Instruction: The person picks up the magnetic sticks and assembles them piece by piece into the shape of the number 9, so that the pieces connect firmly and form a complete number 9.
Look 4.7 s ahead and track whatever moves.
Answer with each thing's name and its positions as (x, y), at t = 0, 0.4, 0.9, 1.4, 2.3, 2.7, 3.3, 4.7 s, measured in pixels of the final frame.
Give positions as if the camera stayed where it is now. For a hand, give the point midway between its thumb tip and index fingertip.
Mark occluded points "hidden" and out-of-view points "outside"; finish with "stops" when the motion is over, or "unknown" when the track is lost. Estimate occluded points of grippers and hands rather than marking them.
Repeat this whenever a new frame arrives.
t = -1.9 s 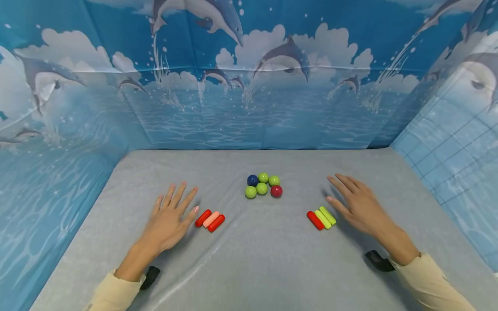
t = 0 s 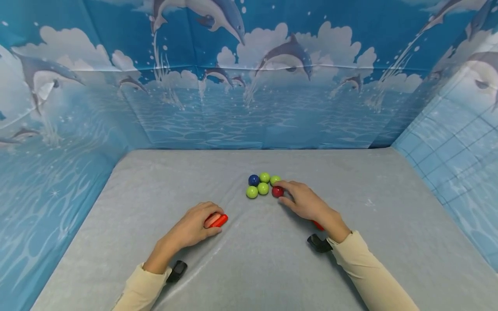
red magnetic stick: (219, 222) (223, 220) (226, 219) (237, 211) (262, 209) (266, 206) (270, 208) (271, 208)
dark red ball: (278, 192) (281, 194) (283, 201) (284, 207) stops
left hand: (231, 222) (232, 221) (234, 221) (246, 214) (271, 210) (274, 206) (275, 208) (262, 191)
right hand: (283, 192) (285, 194) (287, 201) (288, 208) stops

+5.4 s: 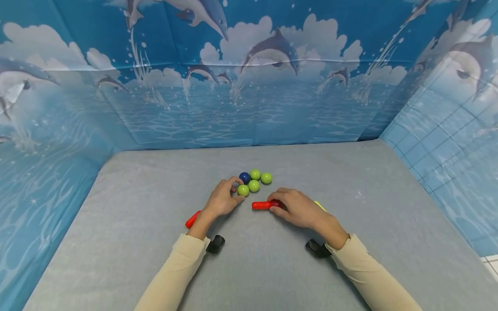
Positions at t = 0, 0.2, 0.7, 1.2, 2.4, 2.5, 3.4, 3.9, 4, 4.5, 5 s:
lime green ball: (243, 190) (242, 192) (242, 198) (243, 202) stops
red magnetic stick: (193, 219) (193, 219) (193, 219) (193, 219) (193, 219) (193, 219) (193, 219) (195, 221) (195, 221) (196, 218) (201, 202)
left hand: (251, 192) (251, 193) (251, 198) (253, 204) (246, 204) (244, 203) (209, 214) (207, 217) (207, 218) (207, 218) (213, 201)

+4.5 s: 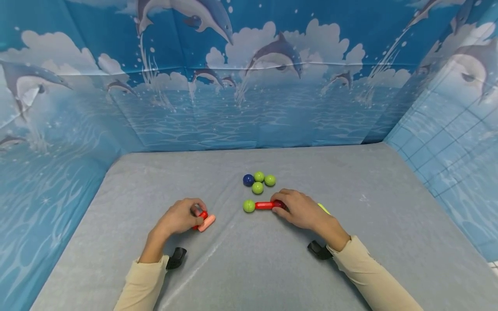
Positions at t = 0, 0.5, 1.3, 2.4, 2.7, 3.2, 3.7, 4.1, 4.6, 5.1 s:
red magnetic stick: (201, 218) (205, 202) (243, 221) (248, 220) stops
lime green ball: (270, 181) (270, 181) (270, 181) (270, 181) (270, 181) (269, 180) (272, 182) (272, 181) (272, 193) (269, 213)
left hand: (211, 218) (217, 202) (252, 209) stops
right hand: (279, 208) (279, 207) (279, 207) (279, 198) (281, 184) (277, 180) (277, 183) (276, 183) (275, 194) (273, 215)

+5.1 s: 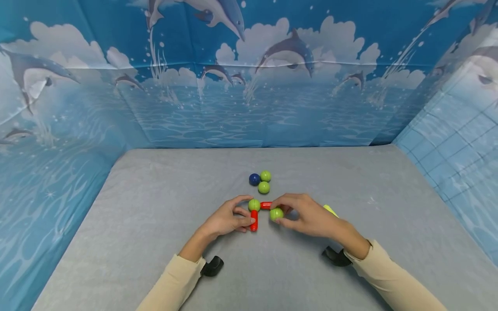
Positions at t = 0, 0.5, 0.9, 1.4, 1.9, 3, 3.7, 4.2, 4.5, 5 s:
lime green ball: (276, 214) (267, 230) (262, 237) (255, 239) stops
yellow-green magnetic stick: (331, 212) (331, 212) (331, 212) (331, 212) (331, 212) (331, 212) (335, 214) (336, 208) (325, 208) (308, 215)
left hand: (262, 210) (263, 209) (262, 210) (262, 210) (266, 214) (268, 241) stops
right hand: (280, 216) (272, 233) (266, 239) (265, 241) (273, 239) (332, 210) (339, 214) (338, 212) (328, 213) (312, 219)

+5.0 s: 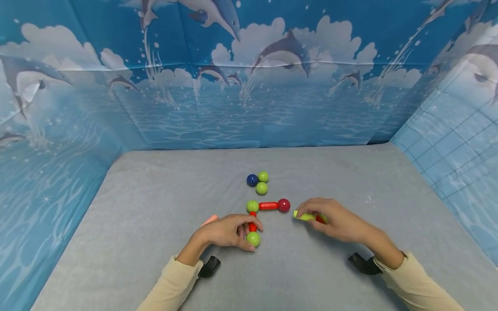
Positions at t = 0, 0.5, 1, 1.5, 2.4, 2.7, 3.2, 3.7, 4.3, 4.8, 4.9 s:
yellow-green magnetic stick: (304, 216) (285, 228) (271, 237) stops
lime green ball: (261, 188) (261, 188) (261, 188) (261, 188) (261, 188) (265, 188) (276, 192) (290, 220) (290, 229) (288, 234) (288, 234)
right hand: (309, 220) (291, 232) (279, 241) (279, 236) (269, 188) (271, 190) (279, 192) (294, 223) (293, 233) (304, 223) (311, 220)

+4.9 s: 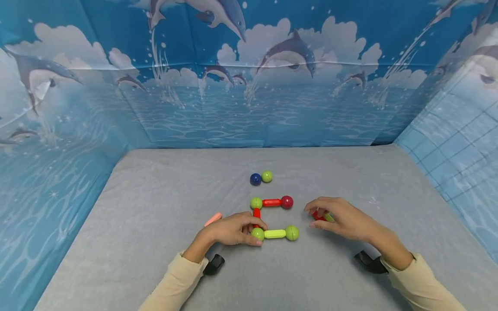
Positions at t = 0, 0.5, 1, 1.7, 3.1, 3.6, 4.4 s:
red magnetic stick: (319, 218) (319, 218) (318, 217) (295, 213) (289, 215) (288, 214) (286, 211)
left hand: (271, 239) (272, 239) (272, 239) (271, 240) (272, 237) (271, 235) (269, 229)
right hand: (314, 219) (325, 223) (321, 219) (299, 213) (297, 208) (297, 207) (293, 207)

